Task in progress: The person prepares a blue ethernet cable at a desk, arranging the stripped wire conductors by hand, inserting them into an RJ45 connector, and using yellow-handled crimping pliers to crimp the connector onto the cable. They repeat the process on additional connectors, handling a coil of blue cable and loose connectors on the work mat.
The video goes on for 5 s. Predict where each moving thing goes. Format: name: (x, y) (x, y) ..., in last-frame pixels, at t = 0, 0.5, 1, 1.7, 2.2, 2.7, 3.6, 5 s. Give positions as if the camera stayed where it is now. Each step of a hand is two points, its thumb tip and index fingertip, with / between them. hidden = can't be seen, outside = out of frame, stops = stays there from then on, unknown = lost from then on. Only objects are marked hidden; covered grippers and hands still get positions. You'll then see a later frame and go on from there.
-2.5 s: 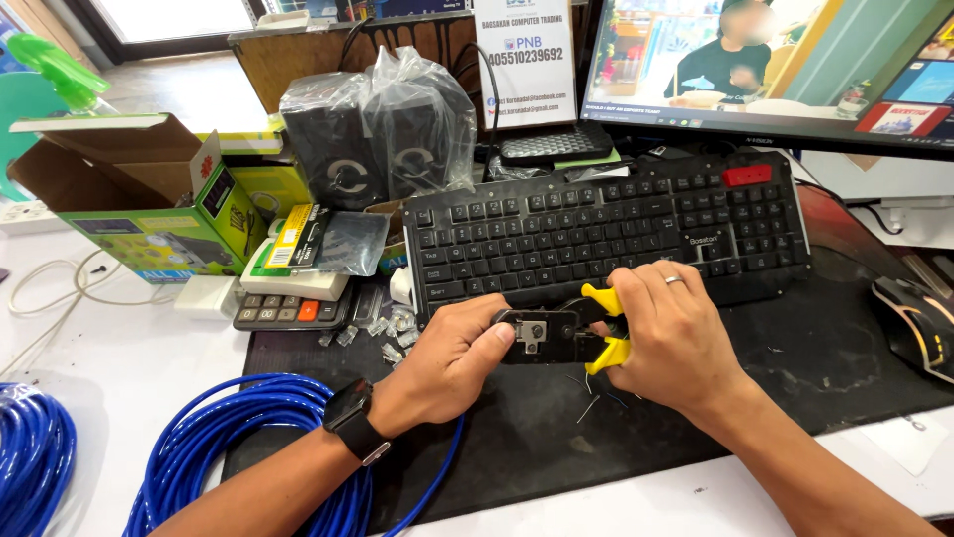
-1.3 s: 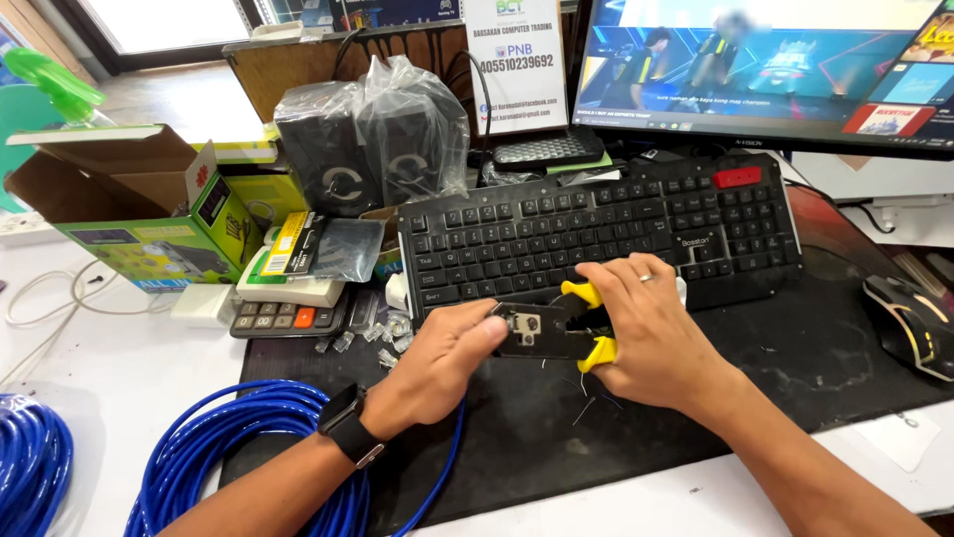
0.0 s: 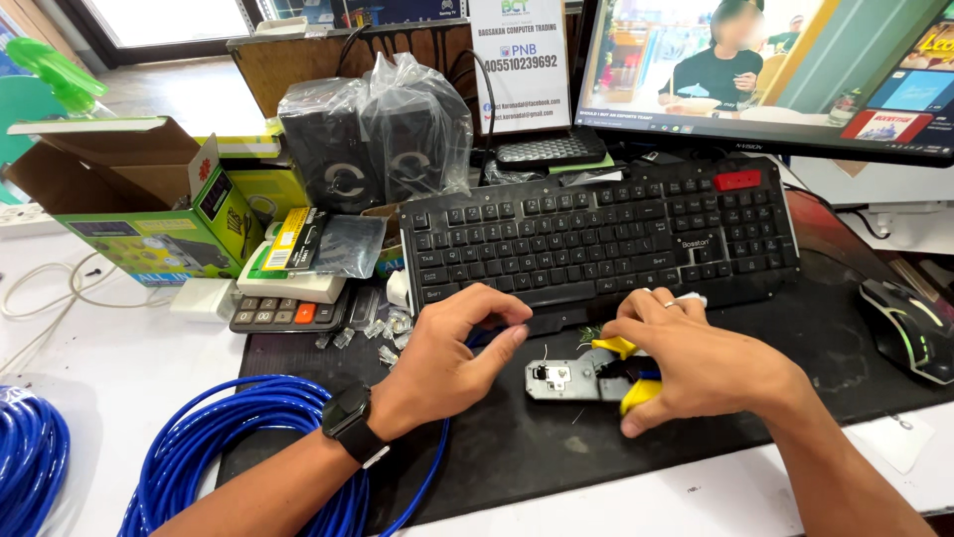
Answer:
yellow-handled crimping pliers: (608, 379) (607, 399) stops
coiled blue ethernet cable: (250, 468) (252, 466) (248, 464) (250, 467) (276, 504) (275, 504) (349, 308) (346, 291)
left hand: (519, 335)/(523, 315) (527, 358)/(544, 336) (529, 367)/(530, 348) (527, 347)/(526, 335) (444, 312)/(457, 305) (335, 388)/(334, 382) (348, 381)/(317, 313) (239, 258)/(239, 289)
right hand: (623, 435)/(599, 333) (562, 361)/(546, 347) (564, 377)/(565, 368) (564, 367)/(570, 350) (550, 340)/(544, 311) (410, 461)/(369, 421) (426, 301)/(363, 251) (478, 202)/(457, 197)

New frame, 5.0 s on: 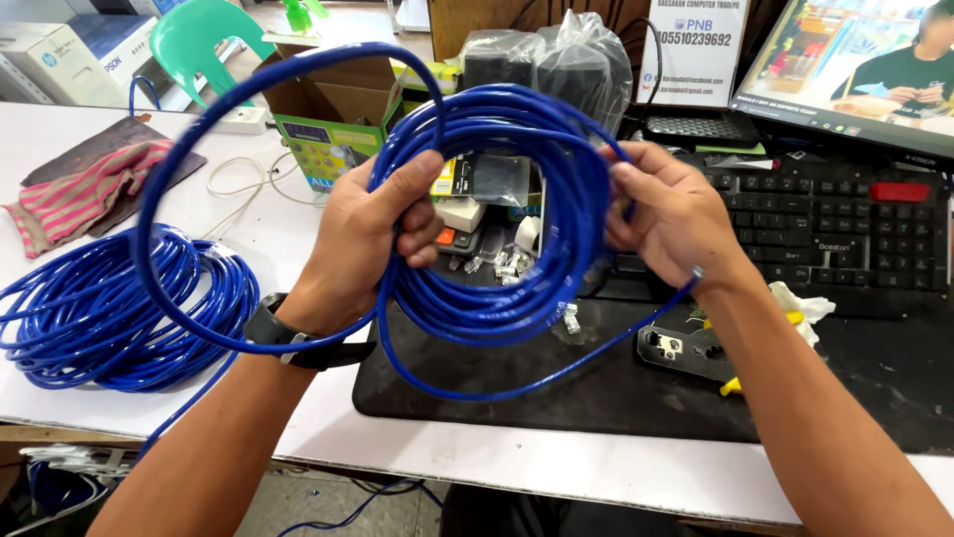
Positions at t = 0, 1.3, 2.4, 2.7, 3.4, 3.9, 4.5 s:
coiled blue ethernet cable: (489, 216) (444, 339) (433, 347) (410, 364) (422, 367) (416, 360) (411, 353)
left hand: (426, 164)/(415, 192) (254, 157)/(278, 167) (408, 300)/(453, 255) (409, 297)/(451, 277) (453, 306)/(493, 263) (617, 212)/(636, 194) (636, 290)/(622, 297)
right hand: (620, 161)/(595, 155) (538, 303)/(536, 271) (536, 298)/(528, 284) (560, 282)/(557, 274) (578, 284)/(564, 271) (617, 283)/(607, 230) (690, 261)/(658, 282)

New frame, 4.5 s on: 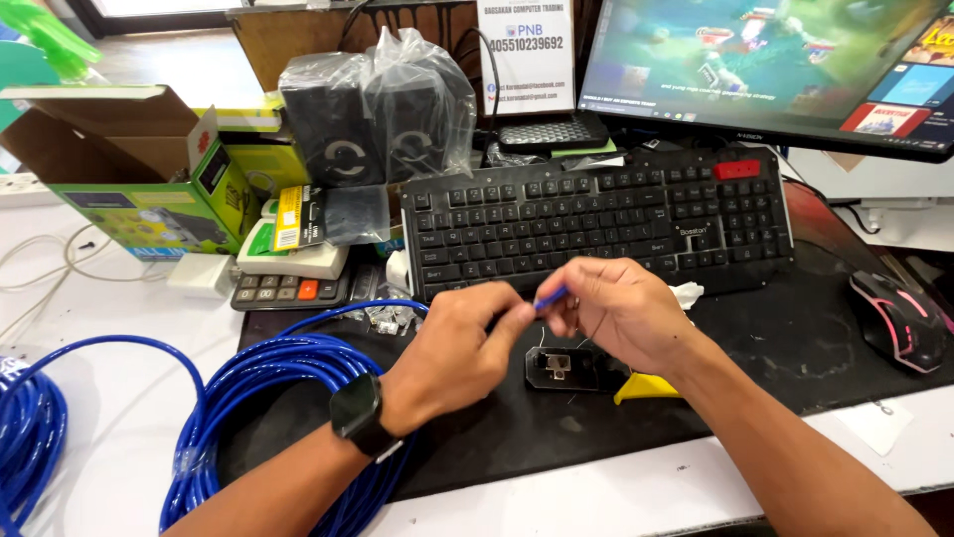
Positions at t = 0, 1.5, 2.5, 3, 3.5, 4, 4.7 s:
yellow-handled crimping pliers: (608, 373) (598, 336) (555, 292) (544, 310) (549, 306) (551, 306) (566, 357)
left hand: (527, 311)/(516, 320) (504, 286)/(487, 294) (530, 307)/(522, 297) (525, 312)/(525, 303) (525, 308)/(528, 297) (521, 319)/(522, 291) (526, 380)/(534, 354)
right hand: (575, 268)/(549, 295) (645, 377)/(610, 306) (594, 331)/(542, 302) (541, 379)/(538, 277) (541, 367)/(540, 283) (546, 364)/(545, 285) (597, 376)/(563, 312)

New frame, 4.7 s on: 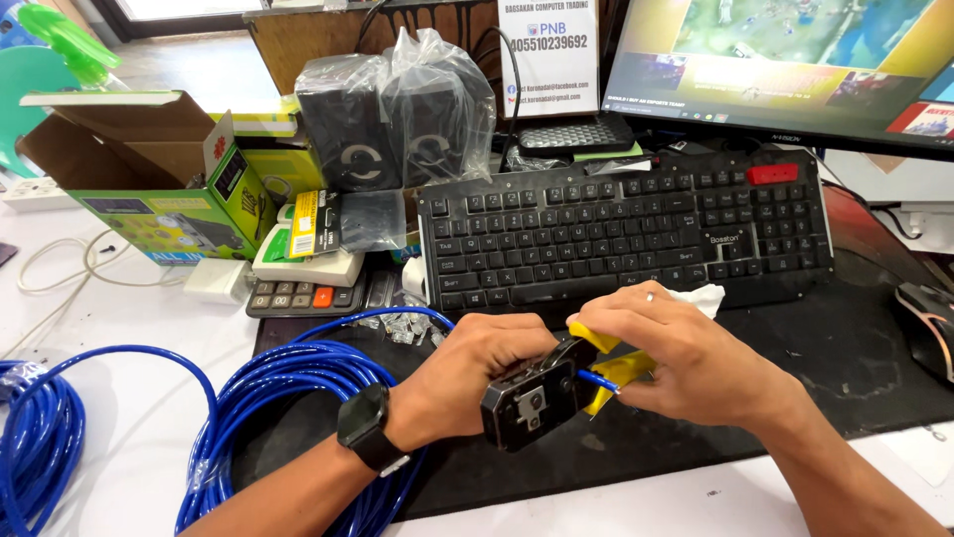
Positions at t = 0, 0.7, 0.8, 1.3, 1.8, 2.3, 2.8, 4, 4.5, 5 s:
yellow-handled crimping pliers: (587, 374) (613, 307) (621, 306) (590, 390) (602, 397) stops
coiled blue ethernet cable: (301, 445) (300, 441) (299, 442) (299, 438) (300, 446) (302, 447) (302, 438) (300, 434) (302, 429) (303, 417)
left hand: (544, 395)/(552, 368) (525, 310)/(527, 306) (507, 286)/(509, 286) (517, 303)/(531, 294) (550, 342)/(559, 332) (539, 371)/(582, 358) (570, 359)/(562, 356) (534, 320)/(536, 347) (585, 394)/(558, 396) (591, 412)/(572, 414)
right hand: (618, 391)/(583, 324) (614, 371)/(602, 277) (628, 367)/(618, 275) (630, 439)/(572, 337) (601, 316)/(593, 316) (587, 315)/(586, 346) (574, 330)/(580, 325) (580, 326)/(550, 303) (593, 333)/(576, 359) (583, 354)/(589, 387)

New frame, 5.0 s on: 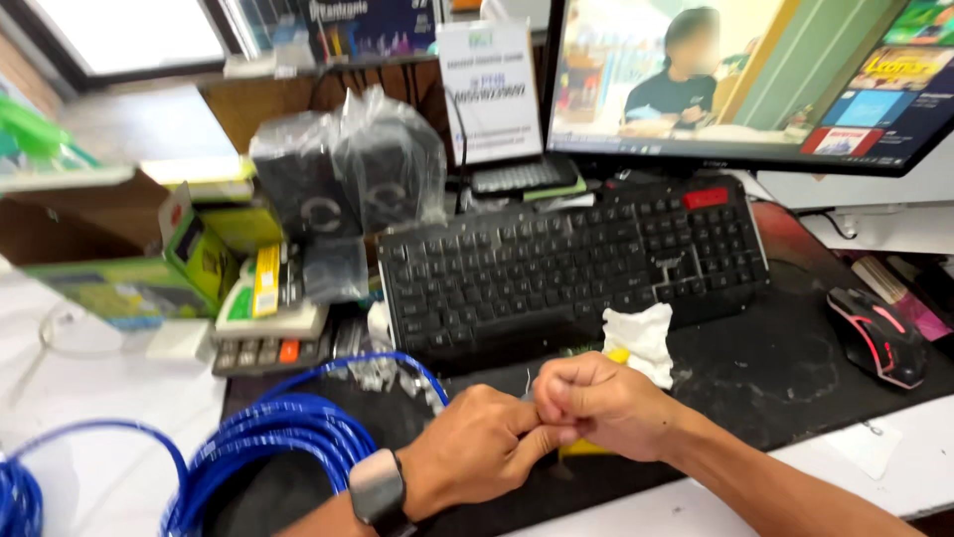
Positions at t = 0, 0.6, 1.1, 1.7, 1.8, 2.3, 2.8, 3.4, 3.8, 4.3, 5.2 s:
coiled blue ethernet cable: (277, 477) (282, 457) (279, 457) (277, 453) (279, 445) (271, 458) (273, 467) (277, 467) (273, 478) (276, 487) (278, 503)
left hand: (564, 440)/(547, 444) (540, 396)/(537, 404) (505, 399)/(510, 388) (531, 414)/(530, 420) (532, 407)/(530, 411) (518, 415)/(516, 411) (517, 424)/(509, 424) (521, 418)/(510, 419) (564, 504)/(512, 501) (543, 421)/(502, 445) (508, 368)/(507, 305)
right hand: (553, 383)/(561, 415) (575, 368)/(559, 371) (539, 401)/(516, 390) (545, 396)/(529, 390) (540, 394)/(524, 389) (530, 398)/(516, 393) (532, 408)/(519, 405) (550, 392)/(523, 406) (551, 451)/(563, 485) (568, 363)/(561, 391) (595, 379)/(584, 367)

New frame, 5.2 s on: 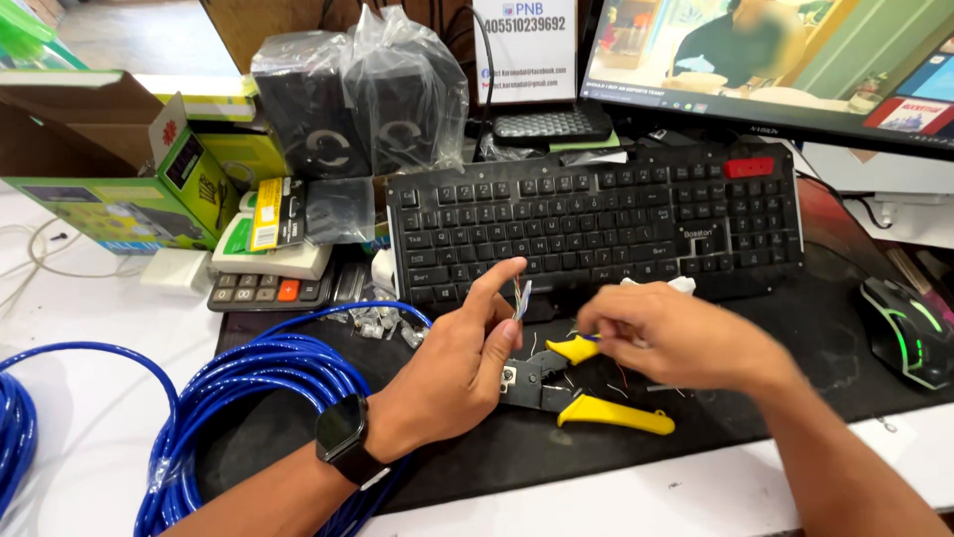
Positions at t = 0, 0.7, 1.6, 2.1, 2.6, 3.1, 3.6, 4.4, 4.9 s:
left hand: (512, 328)/(517, 263) (531, 338)/(513, 315) (517, 315)/(515, 312) (503, 294)/(502, 302) (503, 301)/(504, 314) (521, 351)/(501, 356) (526, 309)/(523, 365) (524, 310)/(522, 355) (529, 313)/(527, 367)
right hand: (599, 347)/(589, 334) (580, 325)/(559, 294) (540, 354)/(529, 296) (540, 347)/(537, 327) (549, 354)/(546, 337) (550, 334)/(547, 312) (540, 351)/(538, 320) (539, 348)/(538, 313) (538, 352)/(537, 330)

